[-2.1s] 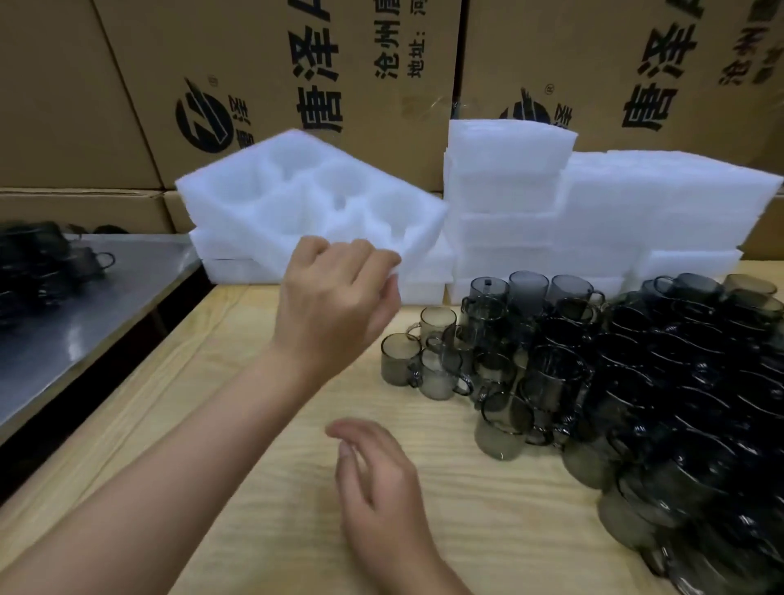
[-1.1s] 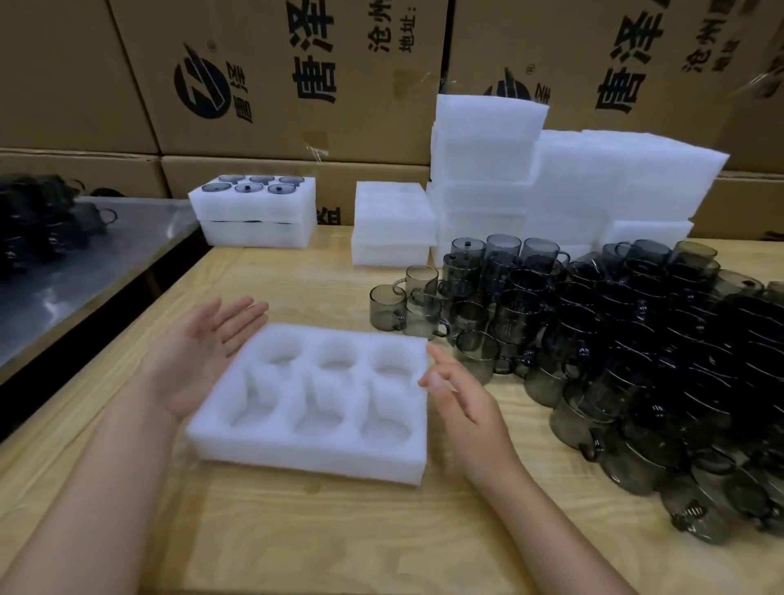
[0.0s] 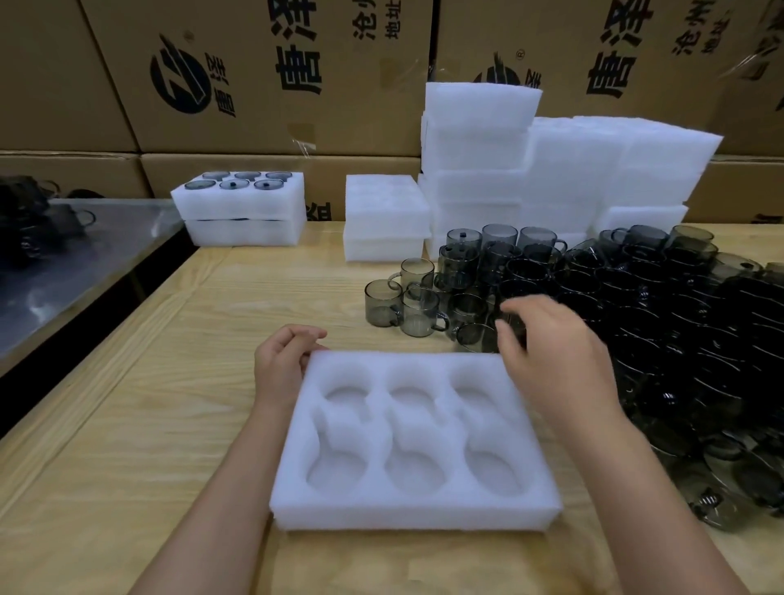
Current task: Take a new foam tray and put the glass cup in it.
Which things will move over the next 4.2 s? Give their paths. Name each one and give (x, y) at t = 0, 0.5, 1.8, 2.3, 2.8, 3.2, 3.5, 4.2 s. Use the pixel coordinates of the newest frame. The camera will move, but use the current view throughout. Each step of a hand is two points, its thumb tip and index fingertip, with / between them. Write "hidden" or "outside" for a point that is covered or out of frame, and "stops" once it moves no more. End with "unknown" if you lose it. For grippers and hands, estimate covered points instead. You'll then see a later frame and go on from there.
smoky glass cup with handle: (510, 311) (504, 314) (345, 335) (361, 367) (355, 376) (369, 394) (366, 391) (361, 384)
left hand: (313, 338)/(320, 336) (318, 335)/(324, 332) (320, 325)/(368, 325) (341, 350)/(367, 342) (337, 332)/(365, 342) (378, 312)/(388, 293) (384, 343)/(387, 316) (343, 363)/(347, 334)
right hand: (501, 322)/(503, 306) (507, 309)/(507, 306) (333, 326)/(325, 286) (335, 354)/(342, 328) (320, 387)/(331, 351) (366, 363)/(350, 309) (361, 383)/(347, 326) (416, 305)/(425, 295)

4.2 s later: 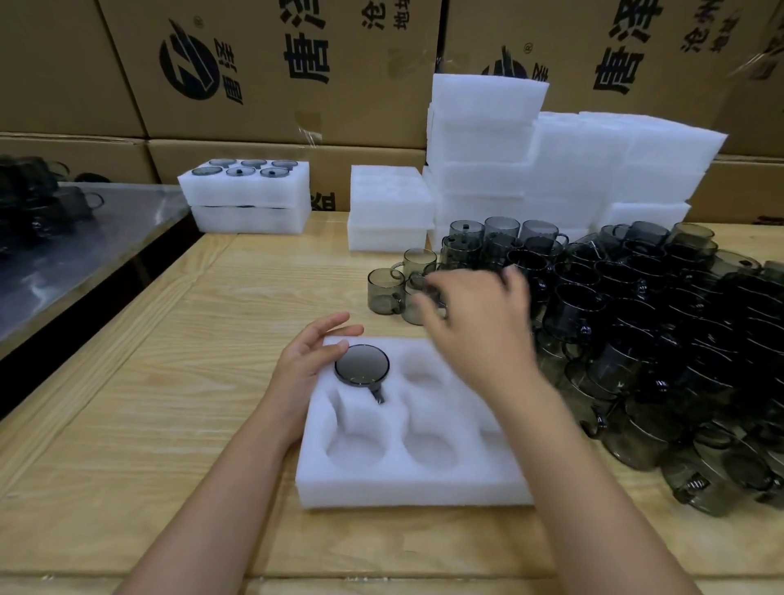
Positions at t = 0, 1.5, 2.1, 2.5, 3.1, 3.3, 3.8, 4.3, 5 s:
white six-slot foam tray: (426, 420) (426, 420) (426, 420) (426, 420) (426, 420) (426, 420) (429, 421) (410, 432) (409, 431)
smoky glass cup with handle: hidden (433, 332) (429, 362) (432, 362) (425, 359) (423, 358) stops
smoky glass cup with handle: hidden hidden hidden hidden hidden hidden hidden (475, 334) (468, 315)
left hand: (345, 347)/(350, 319) (456, 362)/(460, 291) (446, 388)/(410, 360) (429, 314)/(423, 314) (455, 346)/(434, 313) (456, 344)/(436, 316) (351, 366)/(366, 334) (330, 373)/(351, 350) (330, 371)/(350, 348)
right hand: (418, 291)/(427, 283) (437, 331)/(442, 335) (430, 345)/(425, 334) (440, 326)/(421, 314) (414, 361)/(409, 311) (415, 362)/(405, 316) (450, 318)/(443, 327) (514, 342)/(477, 328) (500, 323)/(485, 318)

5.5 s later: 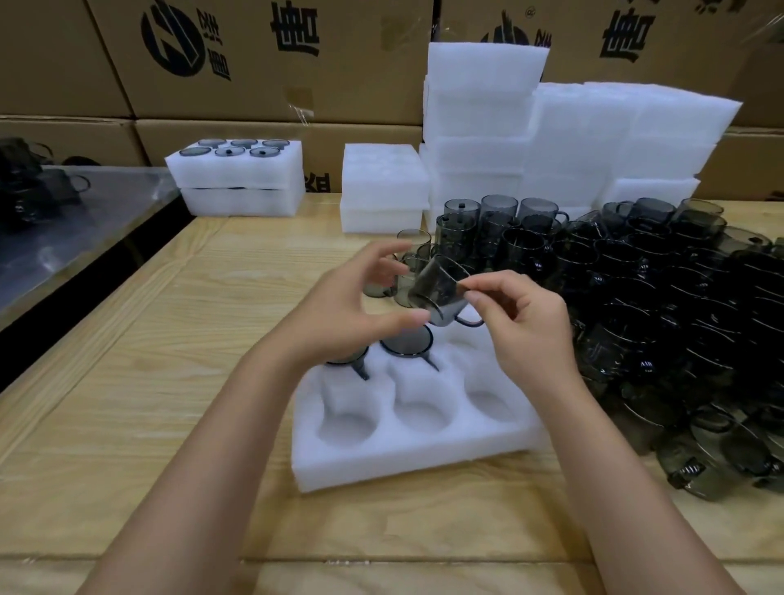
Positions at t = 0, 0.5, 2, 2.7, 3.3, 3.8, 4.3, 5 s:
smoky glass cup with handle: (439, 292) (457, 301) hidden (461, 335) stops
smoky glass cup with handle: (379, 276) (379, 276) (379, 276) (379, 276) (379, 276) (361, 261) (321, 308) (328, 312)
left hand: (426, 315)/(419, 255) (464, 326)/(448, 277) (464, 361)/(462, 299) (337, 324)/(338, 296) (327, 336)/(342, 307) (313, 299)/(328, 292) (308, 294)/(334, 296) (355, 338)/(319, 287)
right hand: (468, 293)/(458, 283) (470, 299)/(463, 289) (437, 329)/(452, 293) (432, 338)/(454, 293) (379, 270)/(393, 251) (361, 254)/(367, 261) (334, 315)/(328, 311) (315, 321)/(343, 275)

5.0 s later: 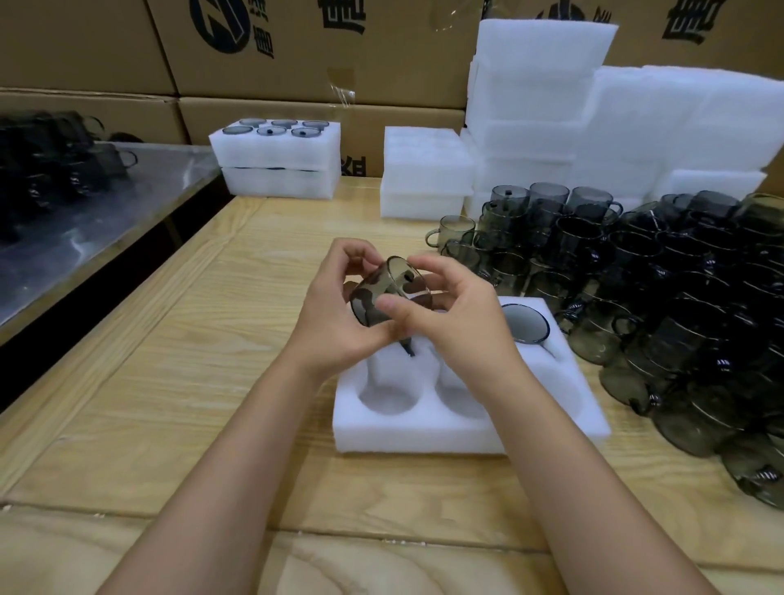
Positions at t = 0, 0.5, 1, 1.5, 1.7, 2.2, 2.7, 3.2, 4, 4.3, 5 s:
smoky glass cup with handle: (388, 292) (395, 362) (386, 373) (387, 398) (386, 394) (395, 380) stops
smoky glass cup with handle: hidden hidden hidden hidden hidden hidden hidden (679, 331) (453, 317) (460, 344) (471, 370)
left hand: (414, 320)/(379, 266) (383, 307)/(386, 291) (374, 316)/(386, 293) (425, 313)/(441, 292) (411, 311)/(431, 282) (375, 312)/(371, 274) (377, 319)/(372, 277) (379, 329)/(378, 288) (454, 364)/(449, 291) (454, 390)/(438, 319) (450, 397)/(465, 308)
right hand: (376, 300)/(401, 256) (391, 365)/(370, 315) (365, 418)/(348, 344) (388, 353)/(368, 291) (382, 352)/(371, 289) (374, 328)/(374, 294) (640, 300)/(686, 293) (650, 325)/(673, 330) (468, 349)/(466, 316) (419, 380)/(464, 294) (453, 401)/(444, 321)

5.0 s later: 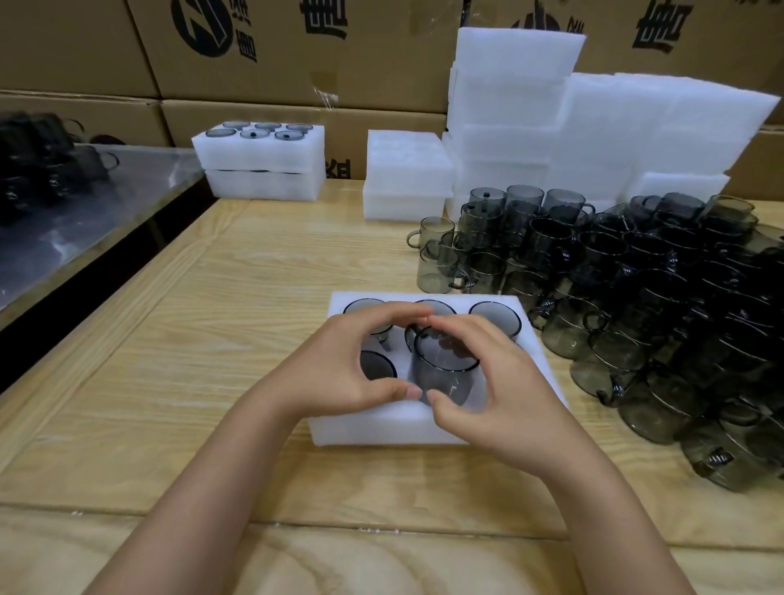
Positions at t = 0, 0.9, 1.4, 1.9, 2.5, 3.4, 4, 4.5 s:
smoky glass cup with handle: (443, 364) (438, 375) (435, 380) (441, 376) stops
smoky glass cup with handle: (548, 245) (548, 245) (548, 245) (548, 245) (547, 244) (495, 289) (531, 342) (526, 368)
left hand: (423, 390)/(436, 305) (478, 330)/(495, 315) (348, 288)/(355, 268) (358, 319)/(369, 282) (360, 318)/(368, 281) (499, 329)/(479, 255) (466, 314)/(481, 295) (461, 305)/(481, 305)
right hand: (425, 394)/(416, 318) (398, 357)/(398, 287) (398, 325)/(401, 293) (544, 251)/(546, 239) (528, 246)/(539, 230) (515, 299)/(507, 260) (538, 356)/(505, 304) (513, 401)/(480, 347)

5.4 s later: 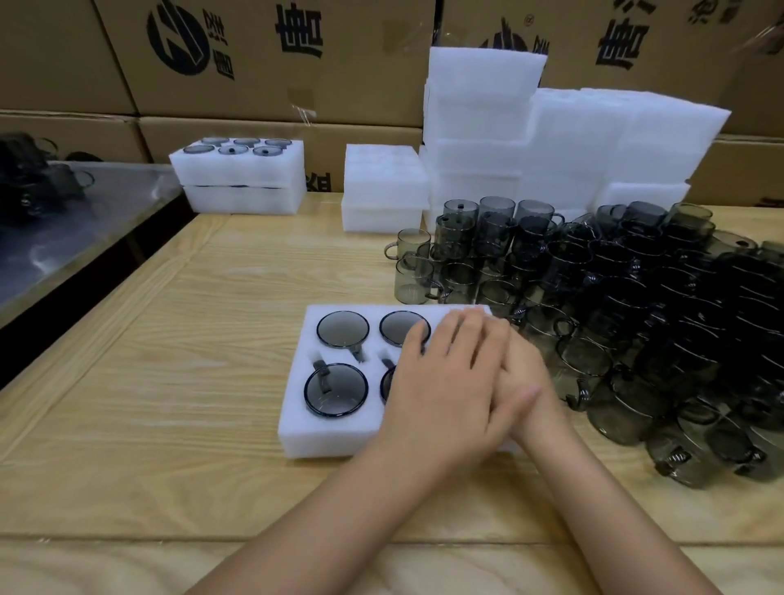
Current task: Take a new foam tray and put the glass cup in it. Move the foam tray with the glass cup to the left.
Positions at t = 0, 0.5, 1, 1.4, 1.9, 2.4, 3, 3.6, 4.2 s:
white six-slot foam tray: (402, 378) (302, 325) (232, 231) (225, 206) (219, 204) (214, 213) stops
white six-slot foam tray: (386, 175) (386, 175) (386, 175) (386, 175) (386, 175) (386, 175) (274, 167) (291, 319) (342, 357)
smoky glass cup with handle: (343, 329) (259, 284) (205, 208) (202, 188) (196, 191) stops
smoky glass cup with handle: (404, 329) (316, 288) (244, 210) (235, 191) (230, 193) stops
smoky glass cup with handle: (403, 304) (373, 292) (285, 214) (270, 195) (264, 196) stops
smoky glass cup with handle: (336, 390) (238, 330) (185, 231) (180, 206) (174, 207) stops
smoky glass cup with handle: (394, 386) (299, 332) (230, 232) (218, 209) (211, 211) stops
smoky glass cup with handle: (405, 349) (369, 337) (274, 236) (256, 212) stops
left hand: (525, 382)/(489, 333) (361, 369)/(344, 366) (266, 257)/(264, 240) (248, 235)/(243, 217) (272, 230)/(237, 229) (337, 215)/(326, 159) (352, 219)/(343, 206) (283, 255)/(274, 240) (267, 324)/(282, 294)
right hand: (464, 332)/(445, 316) (411, 307)/(391, 298) (358, 341)/(343, 356) (353, 343)/(342, 357) (353, 346)/(345, 359) (355, 346)/(345, 359) (369, 335)/(352, 343) (385, 337)/(372, 332) (415, 322)/(449, 344)

